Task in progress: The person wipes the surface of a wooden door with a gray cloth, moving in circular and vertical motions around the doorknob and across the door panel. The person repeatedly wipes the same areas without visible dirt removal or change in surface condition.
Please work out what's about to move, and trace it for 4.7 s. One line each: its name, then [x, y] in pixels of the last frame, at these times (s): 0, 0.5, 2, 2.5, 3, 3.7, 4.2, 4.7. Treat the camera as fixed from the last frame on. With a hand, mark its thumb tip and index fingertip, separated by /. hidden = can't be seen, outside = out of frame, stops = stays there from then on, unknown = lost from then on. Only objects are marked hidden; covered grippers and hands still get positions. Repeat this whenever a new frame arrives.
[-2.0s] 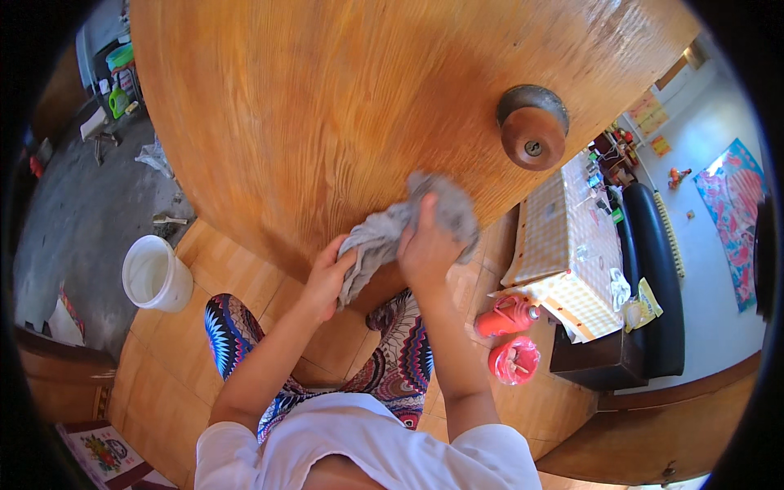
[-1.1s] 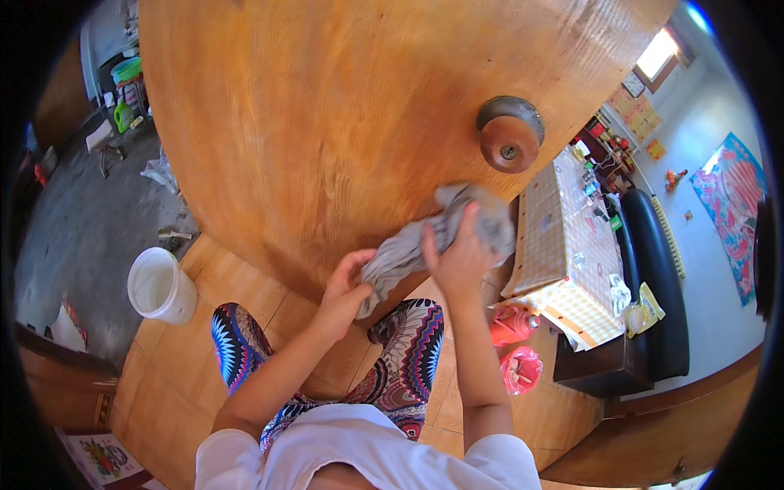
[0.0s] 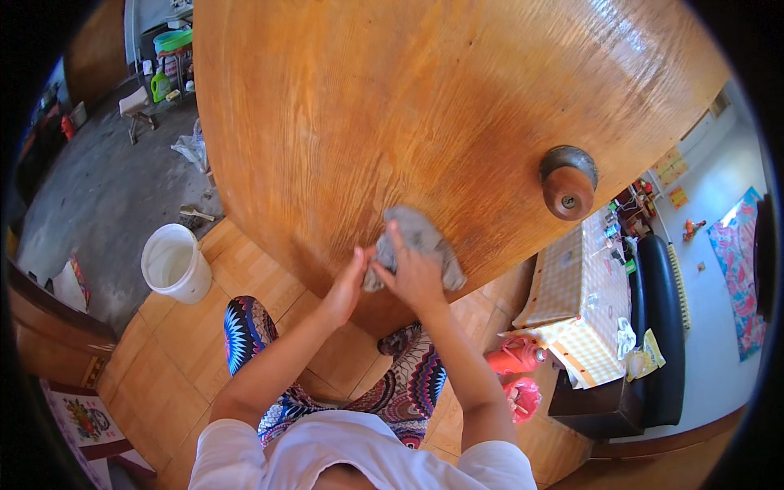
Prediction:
gray cloth: [414, 247] [474, 164] hidden [679, 71] [644, 125] [640, 122] [647, 133] [670, 37]
left hand: [357, 248]/[384, 246] [368, 262]/[385, 245] [569, 227]/[584, 202] [564, 214]/[582, 195] stops
right hand: [379, 262]/[395, 219] [446, 175]/[469, 116] unknown

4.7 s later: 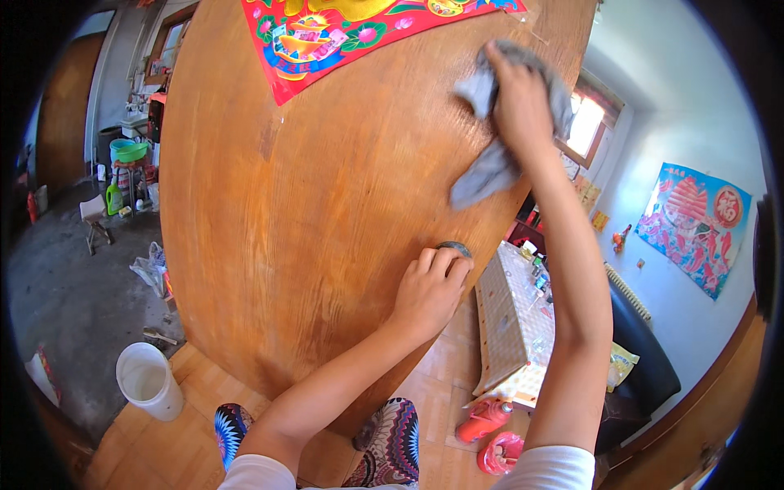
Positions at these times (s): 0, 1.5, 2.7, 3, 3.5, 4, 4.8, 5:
gray cloth: [512, 116] [344, 141] [536, 66] [552, 82] [501, 152] [494, 165] [438, 176] [423, 202]
left hand: [460, 287]/[467, 267] [364, 178]/[342, 129] [519, 64]/[542, 41] [539, 85]/[550, 59] [479, 156]/[514, 141] [470, 175]/[509, 158] [421, 195]/[450, 170] [404, 209]/[435, 189]
right hand: [510, 93]/[486, 51] [496, 209]/[487, 199] [496, 214]/[468, 221] [499, 216]/[470, 224] [509, 222]/[466, 215] [517, 233]/[471, 208] [511, 225]/[466, 213] [506, 221]/[464, 214]

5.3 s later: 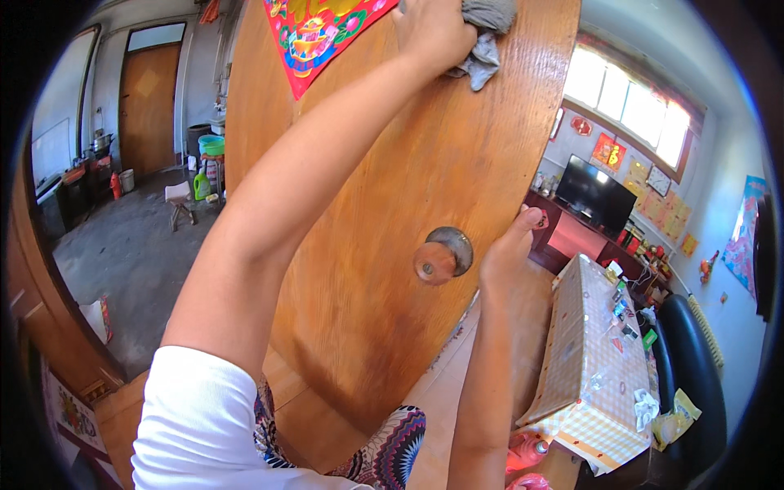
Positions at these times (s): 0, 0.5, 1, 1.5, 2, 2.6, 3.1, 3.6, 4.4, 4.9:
gray cloth: [481, 31] [415, 211] [413, 213] [427, 186] [443, 140] [447, 128] [446, 153] [419, 190] [453, 133] [411, 212]
left hand: [459, 21]/outside [414, 228]/[422, 198] [412, 230]/[418, 202] [431, 202]/[435, 171] [451, 152]/[452, 120] [451, 139]/[461, 106] [437, 163]/[451, 127] [419, 198]/[433, 167] [431, 138]/[463, 109] [409, 224]/[429, 209]
right hand: [536, 210]/[498, 202] [509, 243]/[494, 241] [503, 252]/[491, 251] [493, 261]/[485, 260] [474, 266]/[466, 272] stops

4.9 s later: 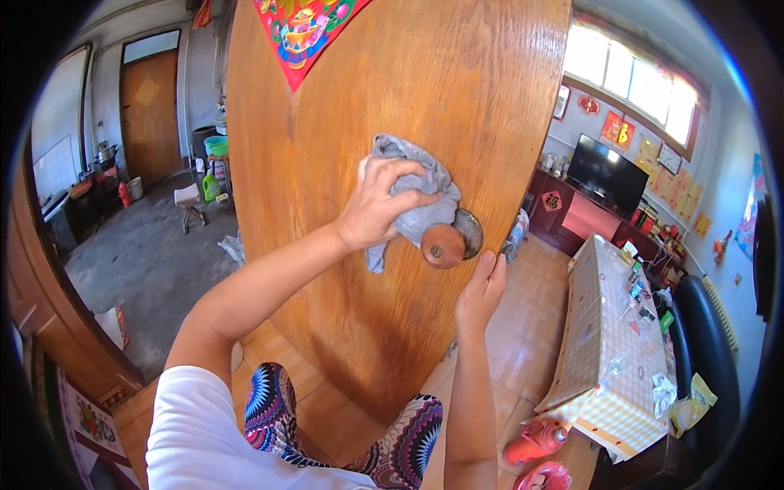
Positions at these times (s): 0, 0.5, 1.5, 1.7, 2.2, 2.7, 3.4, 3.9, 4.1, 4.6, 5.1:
gray cloth: [414, 196] [458, 96] [391, 211] [428, 141] [417, 166] [412, 181] [405, 72] [455, 170] [474, 88] [463, 185] [459, 184]
left hand: [413, 208]/[432, 192] [443, 127]/[482, 76] [381, 219]/[419, 213] [411, 142]/[459, 120] [408, 170]/[444, 160] [396, 175]/[444, 168] [429, 12]/outside [462, 160]/[501, 156] [510, 32]/[530, 11] [460, 174]/[497, 179] [457, 194]/[490, 200]

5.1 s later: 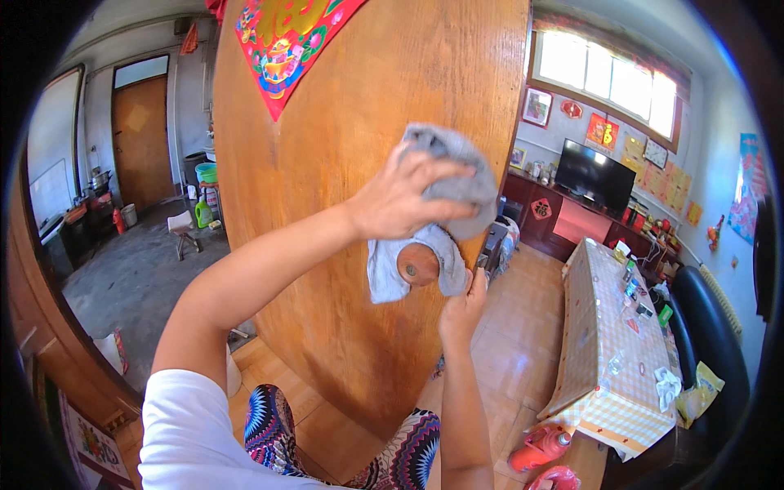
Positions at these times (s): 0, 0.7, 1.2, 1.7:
gray cloth: [435, 202] [393, 195] [387, 102] [304, 231]
left hand: [434, 212]/[466, 215] [391, 194]/[428, 190] [365, 43]/[391, 14] [304, 212]/[309, 198]
right hand: [463, 266]/[461, 269] [472, 270]/[464, 273] [477, 272]/[468, 269] [483, 277]/[501, 268]

